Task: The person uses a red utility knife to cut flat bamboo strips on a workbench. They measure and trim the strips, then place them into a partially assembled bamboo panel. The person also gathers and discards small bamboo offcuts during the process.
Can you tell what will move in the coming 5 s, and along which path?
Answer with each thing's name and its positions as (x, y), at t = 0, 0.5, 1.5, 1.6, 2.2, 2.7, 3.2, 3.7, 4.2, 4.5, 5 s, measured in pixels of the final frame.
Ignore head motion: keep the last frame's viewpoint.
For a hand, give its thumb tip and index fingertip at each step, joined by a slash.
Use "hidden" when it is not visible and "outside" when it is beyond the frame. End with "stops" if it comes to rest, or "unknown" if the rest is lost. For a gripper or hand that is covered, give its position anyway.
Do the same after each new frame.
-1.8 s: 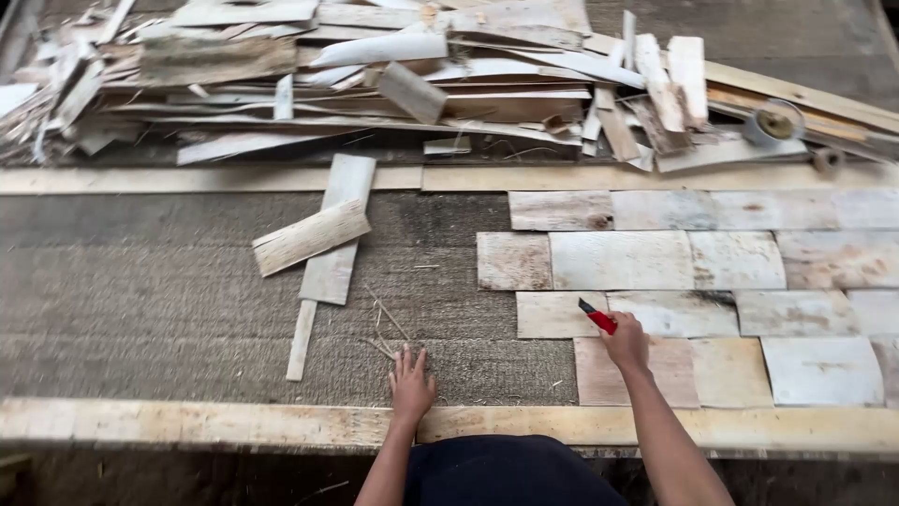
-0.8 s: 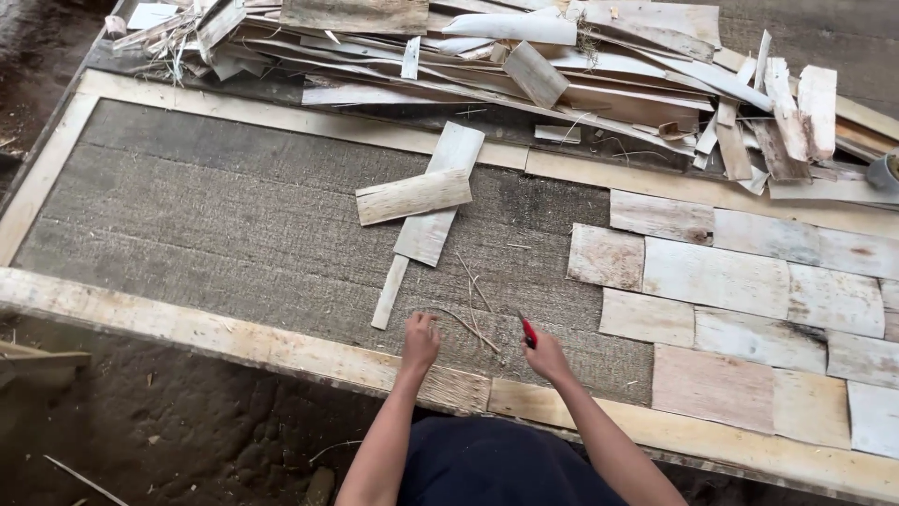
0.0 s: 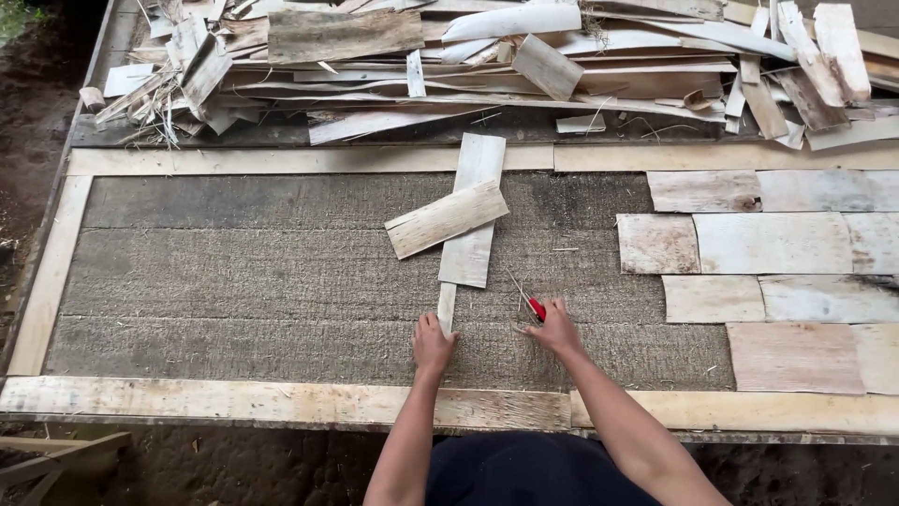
red utility knife: (538, 309) (537, 315) (546, 321) (550, 327) (570, 349) (592, 328) (643, 308) (680, 333) (685, 314) stops
tan speckled bamboo strip: (447, 219) (447, 219) (447, 219) (447, 219) (454, 214) (499, 253) (554, 330) (584, 326) (599, 307) stops
narrow pale bamboo strip: (445, 312) (437, 310) (425, 326) stops
left hand: (460, 334)/(439, 323) (439, 336)/(431, 326) (419, 292)/(403, 278) (413, 273)/(402, 258) (409, 237)/(407, 226) (468, 297)/(462, 290) (508, 342)/(505, 322) (521, 318)/(510, 311) (551, 319)/(529, 293) stops
right hand: (523, 334)/(539, 311) (526, 337)/(536, 326) (526, 318)/(531, 329) (533, 325)/(536, 339) (556, 340)/(552, 349) (573, 314)/(570, 317) (617, 302)/(624, 298) (656, 329)/(659, 323) (668, 319)/(666, 312) (670, 313)/(668, 306) (669, 310)/(668, 305)

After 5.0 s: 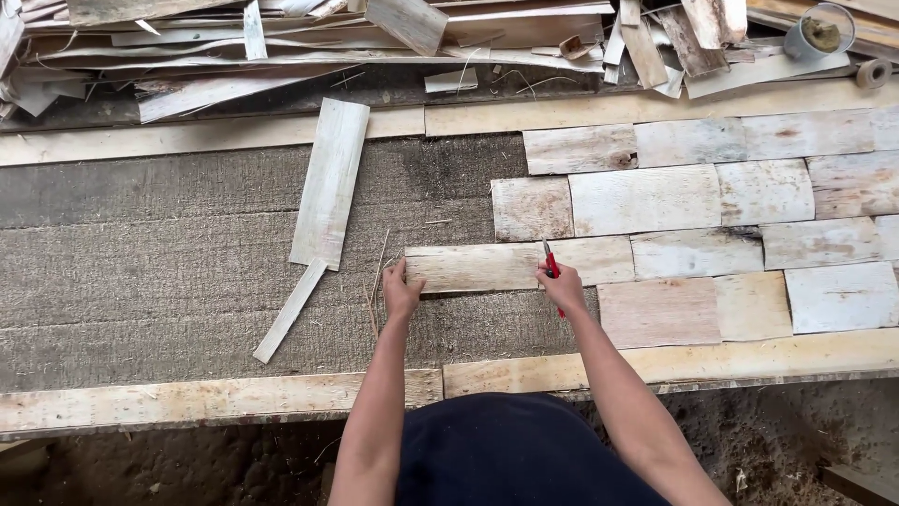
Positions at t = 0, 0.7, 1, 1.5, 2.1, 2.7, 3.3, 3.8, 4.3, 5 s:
red utility knife: (552, 271) (551, 270) (551, 272) (516, 299) (456, 323) (423, 324) (433, 335) (444, 321) (525, 299) (543, 272)
narrow pale bamboo strip: (289, 311) (289, 311) (289, 311) (285, 312) (287, 308) (198, 287) stops
left hand: (428, 284)/(406, 258) (428, 290)/(406, 266) (421, 292)/(405, 273) (323, 312)/(307, 294) (299, 308)/(290, 293) (233, 281)/(223, 267) (326, 259)/(289, 229) (303, 251)/(279, 224) (377, 272)/(366, 266) (414, 287)/(404, 276)
right hand: (534, 274)/(537, 268) (534, 275)/(538, 268) (534, 276)/(538, 269) (498, 305)/(499, 303) (435, 324)/(437, 324) (403, 325)/(406, 326) (412, 335)/(415, 335) (427, 322)/(425, 325) (507, 296)/(509, 300) (522, 279)/(529, 274)

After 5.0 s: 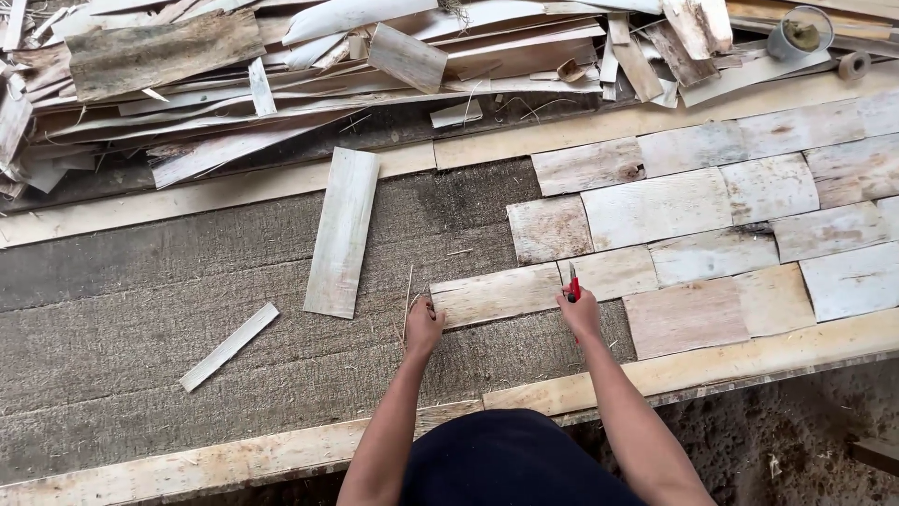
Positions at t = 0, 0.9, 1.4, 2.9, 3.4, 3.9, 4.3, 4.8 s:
red utility knife: (573, 290) (570, 294) (542, 278) (564, 254) (552, 187) (551, 178) stops
wide pale bamboo strip: (341, 232) (341, 228) (385, 215) (453, 248) (452, 197) stops
left hand: (445, 317)/(434, 308) (355, 285)/(308, 266) (377, 293)/(331, 250) (385, 266)/(359, 254) (405, 230)/(366, 204) (409, 221)/(370, 193) stops
right hand: (553, 299)/(559, 292) (553, 301)/(554, 297) (522, 278)/(524, 275) (543, 252)/(546, 244) (536, 193)/(540, 187) stops

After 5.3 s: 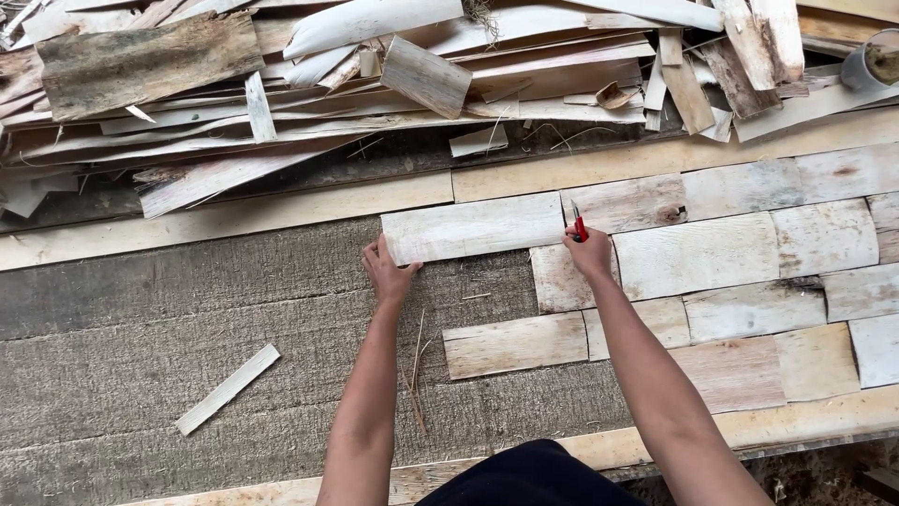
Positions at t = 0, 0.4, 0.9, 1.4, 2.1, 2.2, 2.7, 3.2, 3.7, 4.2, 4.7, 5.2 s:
red utility knife: (579, 229) (578, 234) (570, 259) (477, 342) (396, 370) (397, 368) (361, 338) (317, 291) (322, 287) (319, 294) (330, 318) (346, 353)
wide pale bamboo strip: (473, 228) (473, 230) (454, 252) (441, 302) (352, 361) stops
left hand: (421, 267)/(384, 237) (419, 263)/(384, 239) (386, 303)/(378, 299) (423, 404)/(407, 391) (364, 426)/(338, 408) (344, 413)/(318, 397) (331, 320)/(317, 290) (342, 325)/(326, 292) stops
right hand: (561, 242)/(564, 234) (559, 246)/(562, 239) (544, 261)/(548, 259) (451, 336)/(463, 339) (372, 380)/(379, 367) (374, 377)/(382, 370) (348, 351)/(358, 350) (307, 309)/(330, 302) (315, 303)/(337, 292) (313, 312)/(333, 304) (322, 340)/(343, 330) (336, 376)/(356, 368)

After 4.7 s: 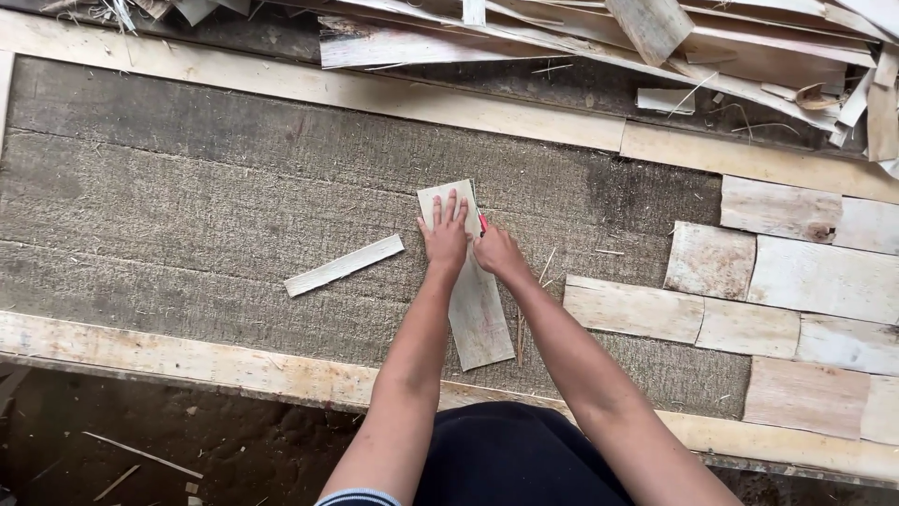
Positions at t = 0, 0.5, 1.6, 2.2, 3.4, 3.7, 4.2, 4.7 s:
red utility knife: (483, 225) (493, 262) (482, 197) (478, 196) (500, 287) (502, 290) (505, 307) (515, 336)
left hand: (469, 238)/(465, 201) (470, 236)/(464, 201) (472, 245)/(467, 203) (472, 244)/(468, 201) (469, 241)/(465, 199) (471, 243)/(465, 210) (481, 277)/(481, 241) (481, 275)/(481, 241)
right hand: (474, 243)/(486, 241) (483, 281)/(493, 281) (474, 205)/(486, 206) (469, 208)/(482, 208) (488, 307)/(498, 307) (492, 309)/(502, 309) (497, 322)/(506, 321) (502, 357)/(511, 351)

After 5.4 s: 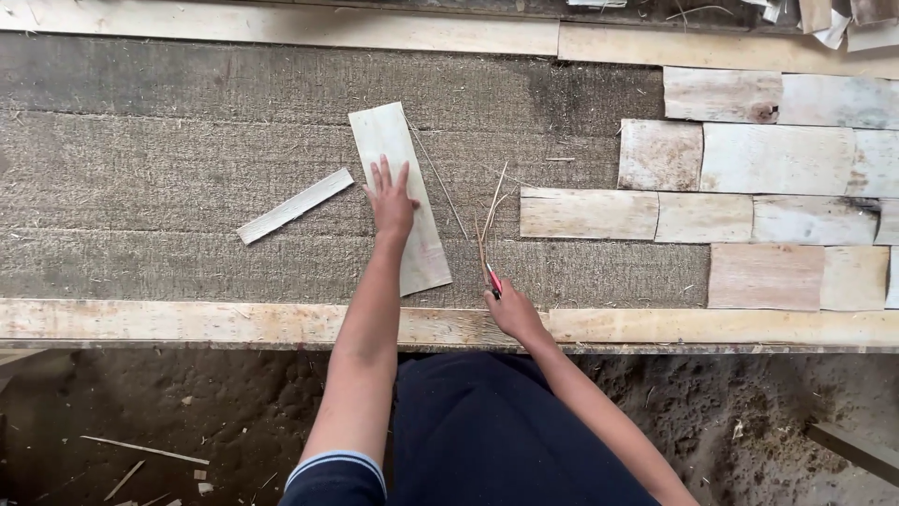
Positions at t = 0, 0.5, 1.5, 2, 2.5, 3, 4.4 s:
red utility knife: (494, 284) (448, 234) (443, 256) (453, 283) (463, 273) (458, 249) (444, 242)
left hand: (417, 203)/(407, 164) (422, 235)/(411, 198) (423, 235)/(409, 196) (424, 235)/(408, 197) (433, 295)/(420, 232) (438, 270)/(424, 224) (435, 264)/(430, 222)
right hand: (482, 295)/(494, 295) (436, 249)/(448, 249) (432, 272)/(446, 273) (443, 299)/(456, 299) (449, 282)/(458, 282) (448, 259)/(454, 262) (434, 259)/(449, 254)

